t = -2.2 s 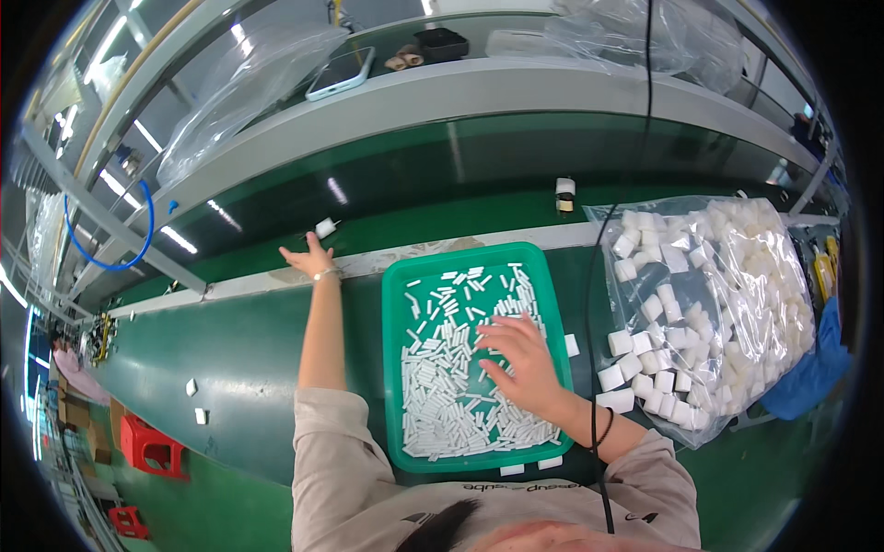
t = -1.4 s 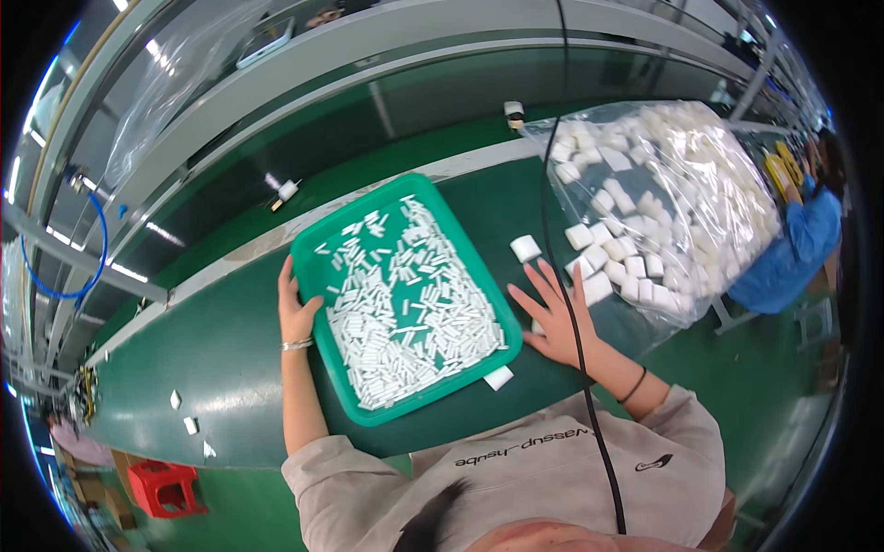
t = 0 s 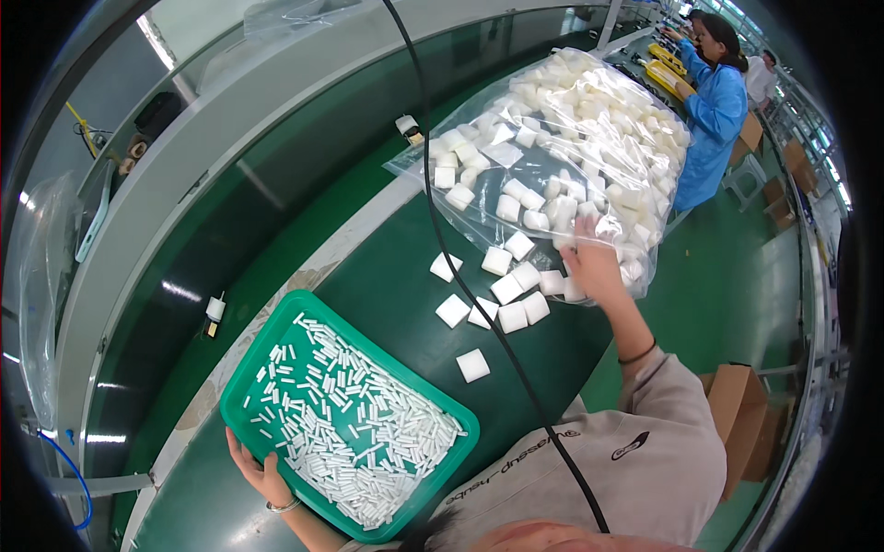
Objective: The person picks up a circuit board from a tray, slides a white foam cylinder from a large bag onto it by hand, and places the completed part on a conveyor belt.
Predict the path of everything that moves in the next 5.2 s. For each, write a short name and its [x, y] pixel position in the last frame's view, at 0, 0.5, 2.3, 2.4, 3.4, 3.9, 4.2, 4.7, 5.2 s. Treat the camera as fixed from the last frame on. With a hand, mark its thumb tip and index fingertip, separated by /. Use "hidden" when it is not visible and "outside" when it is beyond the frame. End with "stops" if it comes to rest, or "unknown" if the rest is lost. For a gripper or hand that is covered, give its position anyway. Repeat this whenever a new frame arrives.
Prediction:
heap of white foam cylinders: hidden [571, 152] [491, 247] [485, 250] [420, 294] [439, 277] [428, 291] [413, 280] [413, 280]
circuit board with battery and stem: hidden hidden hidden hidden [159, 449] [159, 449] [159, 449] [159, 449] [163, 423]
left hand: [272, 451]/[229, 423] [269, 454]/[228, 427] [269, 453]/[250, 425] [269, 454]/[250, 425] [271, 455]/[241, 428] [266, 450]/[240, 423] [266, 446]/[242, 419] [267, 440]/[248, 418] [183, 418]/[160, 412]
right hand: [567, 241]/[578, 214] [581, 121]/[599, 102] [487, 148]/[467, 159] [484, 148]/[464, 159] [494, 277]/[464, 267] [502, 413]/[477, 380] [480, 389]/[463, 359] [480, 438]/[457, 424] [442, 348]/[439, 279]

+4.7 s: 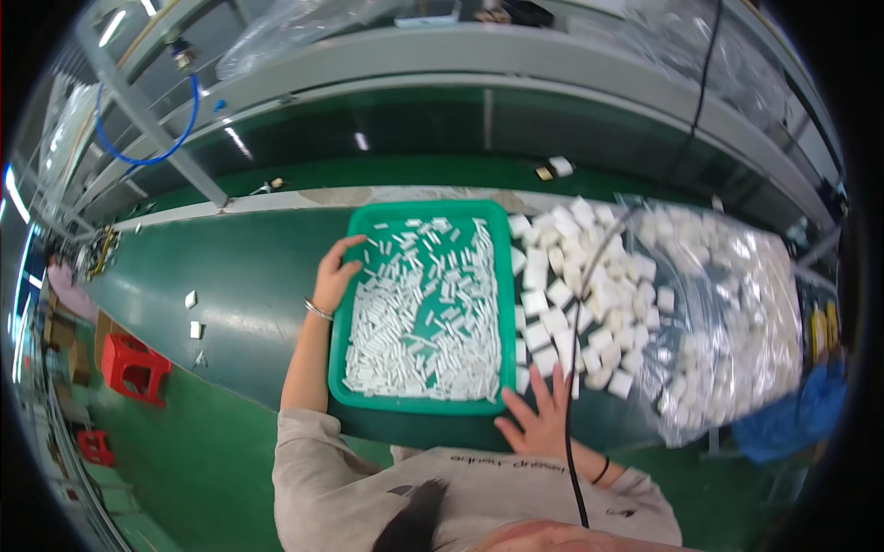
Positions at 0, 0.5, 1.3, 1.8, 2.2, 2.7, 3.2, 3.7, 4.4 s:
circuit board with battery and stem: [274, 184] [286, 179] [316, 146] [455, 251] [455, 247] [469, 280] [459, 269] [453, 263] [467, 268]
white foam cylinder: hidden hidden [542, 297] [542, 297] [542, 297] [542, 297] [541, 297] [539, 298] [499, 296]
left hand: [359, 263]/[365, 237] [302, 193]/[291, 172] [334, 148]/[331, 146] [455, 283]/[455, 265] [456, 282]/[457, 263] [472, 330]/[476, 300] [470, 317]/[469, 291] [469, 308]/[469, 278] [470, 328]/[468, 298]
right hand: [501, 418]/[505, 389] [584, 311]/[623, 271] [477, 356]/[474, 347] [501, 309]/[497, 301] [499, 313]/[494, 302] [498, 321]/[500, 310] [517, 298]/[536, 289] [545, 312]/[546, 278] [496, 325]/[509, 300]

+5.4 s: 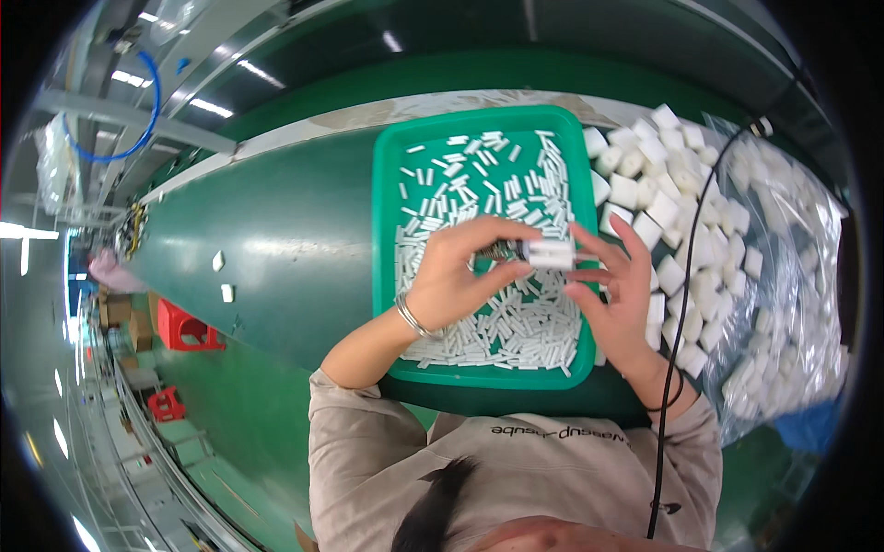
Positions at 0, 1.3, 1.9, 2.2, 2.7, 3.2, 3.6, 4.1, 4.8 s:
circuit board with battery and stem: [503, 251] [386, 40] stops
white foam cylinder: [550, 254] [406, 30] stops
left hand: [520, 265]/[529, 229] [293, 145]/[308, 124] [303, 139]/[313, 120] [301, 139]/[311, 120] [302, 139]/[312, 120] [303, 139]/[312, 120] [302, 138]/[312, 120] [299, 139]/[310, 118] [277, 155]/[289, 129]
right hand: [565, 284]/[602, 216] [539, 314]/[535, 298] [540, 312]/[535, 300] [536, 315]/[540, 306] [539, 308]/[546, 298] [538, 310]/[541, 302] [537, 311]/[540, 303] unknown

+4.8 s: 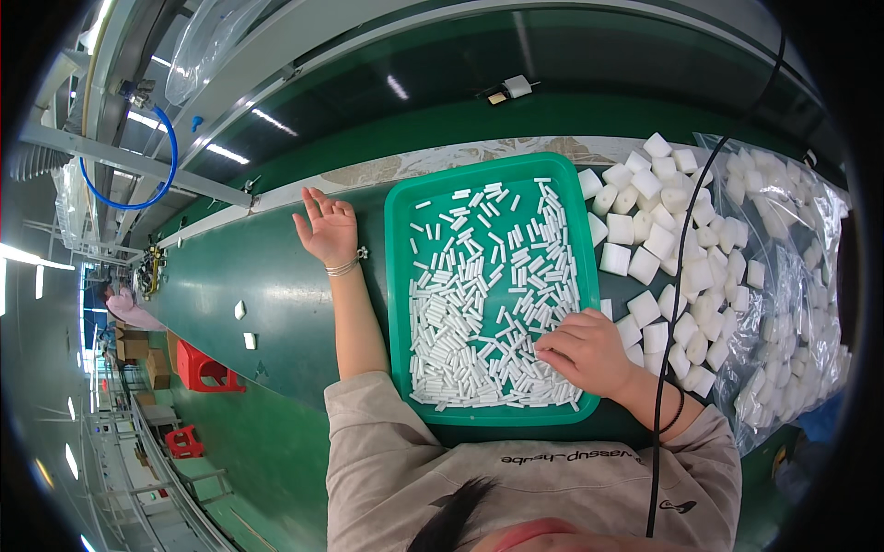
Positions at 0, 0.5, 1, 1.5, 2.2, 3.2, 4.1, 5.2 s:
circuit board with battery and stem: [249, 185] [249, 185] [249, 185] [249, 185] [249, 185] [288, 163] [513, 313] [522, 327]
small white tube: hidden hidden hidden hidden hidden hidden [583, 300] [556, 317]
left hand: [295, 210]/[305, 185] [294, 212]/[305, 185] [294, 211]/[306, 186] [294, 211]/[306, 188] [310, 199]/[309, 187] [314, 168]/[300, 164] [517, 300]/[524, 276] [531, 338]/[543, 305]

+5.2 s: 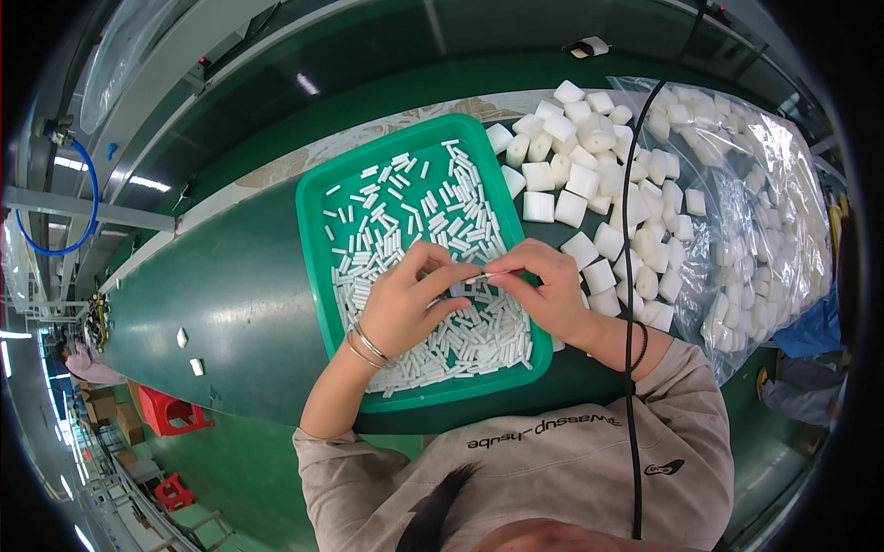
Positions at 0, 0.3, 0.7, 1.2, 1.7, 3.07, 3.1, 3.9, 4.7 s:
circuit board with battery and stem: [445, 288] [444, 288] [441, 280] [421, 263] [416, 273] [405, 286] [404, 287] [339, 89] [339, 89]
circuit board with battery and stem: [185, 188] [185, 188] [185, 188] [185, 188] [185, 188] [185, 188] [185, 188] [185, 188] [288, 126]
white foam cylinder: [570, 208] [570, 208] [570, 208] [568, 210] [489, 239] [458, 276] [458, 278] [356, 75] [356, 75]
small white tube: [486, 276] [480, 285] [484, 281] [461, 252] [461, 258] hidden hidden hidden hidden
left hand: [465, 303]/[469, 266] [468, 305]/[466, 249] [472, 301]/[463, 246] [444, 275]/[435, 240] [449, 280]/[432, 241] [455, 291]/[428, 246] [455, 291]/[428, 246] [302, 109]/[280, 103] [299, 122]/[302, 109]
right hand: [499, 274]/[495, 263] [495, 286]/[494, 274] [503, 279]/[503, 254] [577, 216]/[575, 190] [494, 253]/[488, 219] [486, 285]/[503, 260] [487, 286]/[503, 262] [480, 289]/[468, 260] [501, 278]/[506, 260]

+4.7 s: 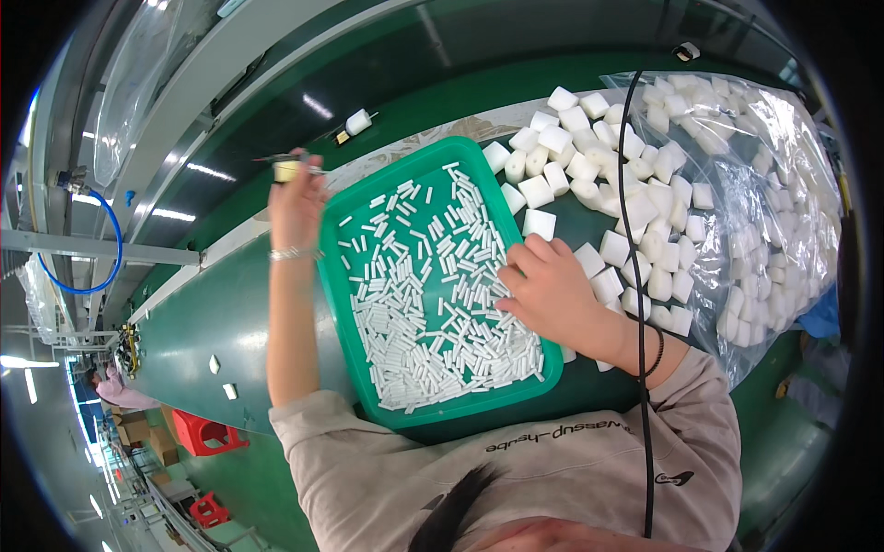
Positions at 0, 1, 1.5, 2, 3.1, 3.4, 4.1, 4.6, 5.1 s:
circuit board with battery and stem: [290, 168] [399, 287] [407, 294] [439, 308] [418, 304] [417, 310] [429, 328] [416, 336] [415, 337]
white foam cylinder: [539, 225] [539, 225] [539, 225] [539, 225] [547, 226] [491, 269] [481, 305] [489, 296] [494, 299]
small white tube: hidden [489, 283] [474, 286] [483, 298] [461, 275] [461, 286] hidden hidden hidden
left hand: [299, 163]/[302, 149] [438, 289]/[415, 238] [444, 299]/[423, 251] [469, 317]/[457, 285] [447, 300]/[424, 270] [447, 307]/[420, 277] [473, 326]/[445, 282] [473, 322]/[455, 297] [482, 324]/[460, 292]
right hand: [508, 297]/[511, 279] [493, 291]/[498, 281] [493, 288]/[495, 277] [500, 299]/[498, 285] [558, 224]/[548, 202] [511, 272]/[501, 248] [497, 315]/[496, 290] [496, 303]/[491, 273] [503, 302]/[498, 277]

